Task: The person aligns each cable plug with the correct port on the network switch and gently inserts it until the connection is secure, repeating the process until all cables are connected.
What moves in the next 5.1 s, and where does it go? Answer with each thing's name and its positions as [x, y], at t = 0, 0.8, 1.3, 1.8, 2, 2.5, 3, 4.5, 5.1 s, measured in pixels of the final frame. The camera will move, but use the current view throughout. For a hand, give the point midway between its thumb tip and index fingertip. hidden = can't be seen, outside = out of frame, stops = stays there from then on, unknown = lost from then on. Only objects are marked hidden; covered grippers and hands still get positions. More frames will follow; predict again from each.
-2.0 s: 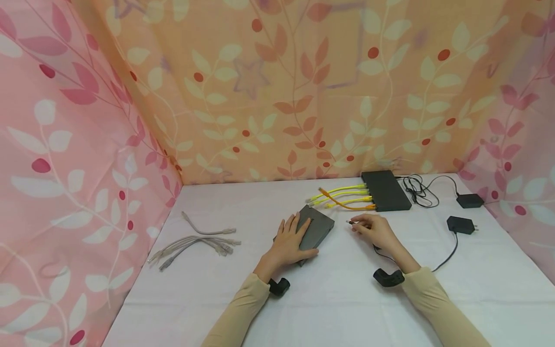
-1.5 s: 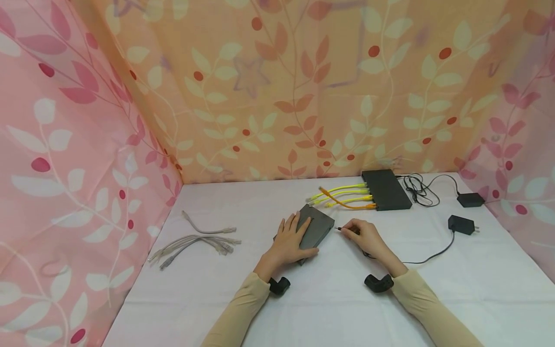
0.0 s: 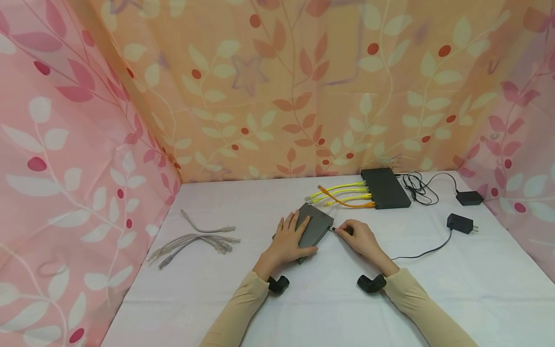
right hand: [337, 233] [337, 233] [337, 233] [335, 232] [335, 232] [334, 232] [332, 232] [329, 228] [330, 223]

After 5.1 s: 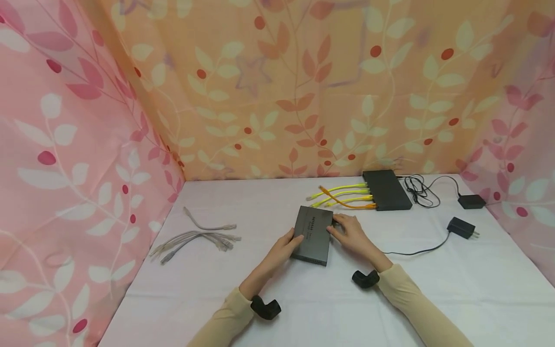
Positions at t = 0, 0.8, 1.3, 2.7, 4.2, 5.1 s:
gray network switch: [312, 235] [323, 237] [326, 238] stops
left hand: [296, 232] [303, 237] [302, 237] [299, 232] [242, 218] [227, 226]
right hand: [330, 224] [334, 219] [334, 216] [327, 246] [332, 249] unknown

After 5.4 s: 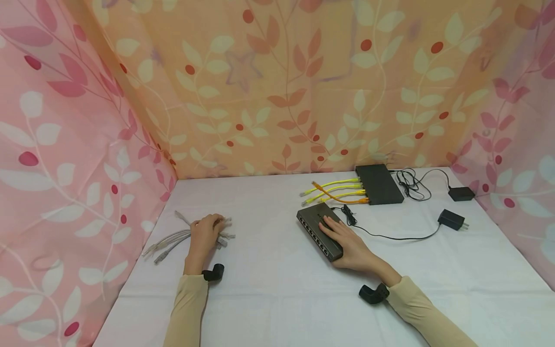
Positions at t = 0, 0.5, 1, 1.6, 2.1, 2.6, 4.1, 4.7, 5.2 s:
gray ethernet cable: [196, 227] [204, 227] [218, 233] [241, 247] [259, 258] [270, 265] [281, 269] [286, 272] [286, 272]
left hand: [222, 222] [234, 218] [250, 223] [275, 233] [295, 247] [308, 257] [322, 258] stops

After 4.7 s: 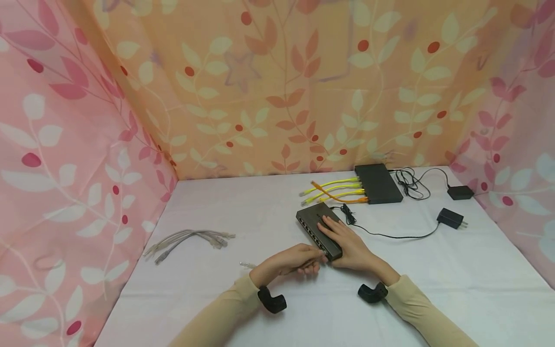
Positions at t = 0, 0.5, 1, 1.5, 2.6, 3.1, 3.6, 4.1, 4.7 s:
left hand: [325, 260] [324, 259] [323, 259] [322, 259] [303, 254] [265, 239] [236, 235] [221, 235] [221, 231]

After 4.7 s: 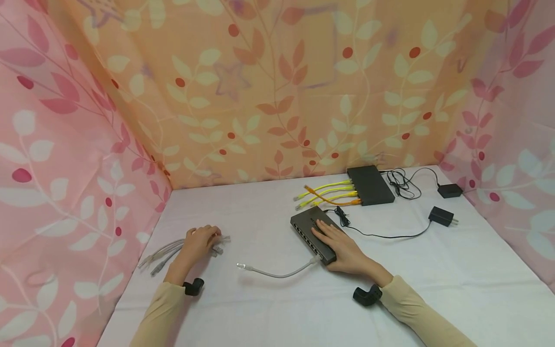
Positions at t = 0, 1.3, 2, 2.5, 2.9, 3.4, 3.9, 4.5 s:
gray ethernet cable: [183, 242] [207, 250] [233, 252] [245, 257] [253, 263] [262, 270] [267, 272] [269, 272]
left hand: [217, 238] [247, 232] [273, 241] [285, 250] [292, 252] [301, 252] [305, 254] [307, 254]

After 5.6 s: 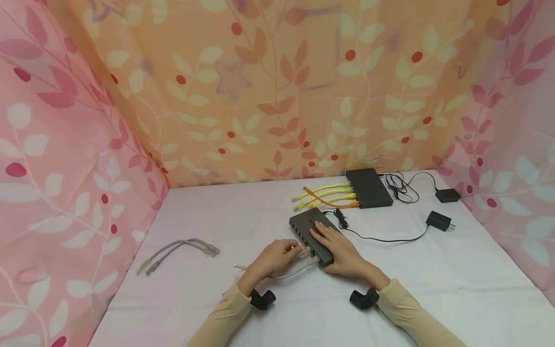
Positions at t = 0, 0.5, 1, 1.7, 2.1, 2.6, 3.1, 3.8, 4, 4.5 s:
pair of gray ethernet cables: [179, 243] [179, 243] [179, 243] [179, 243] [179, 243] [177, 246] [176, 250] [188, 249] [190, 245] [201, 239]
left hand: [300, 253] [280, 249] [253, 244] [214, 244] [207, 253] [204, 256] [210, 261] [222, 244] [226, 242] [238, 239]

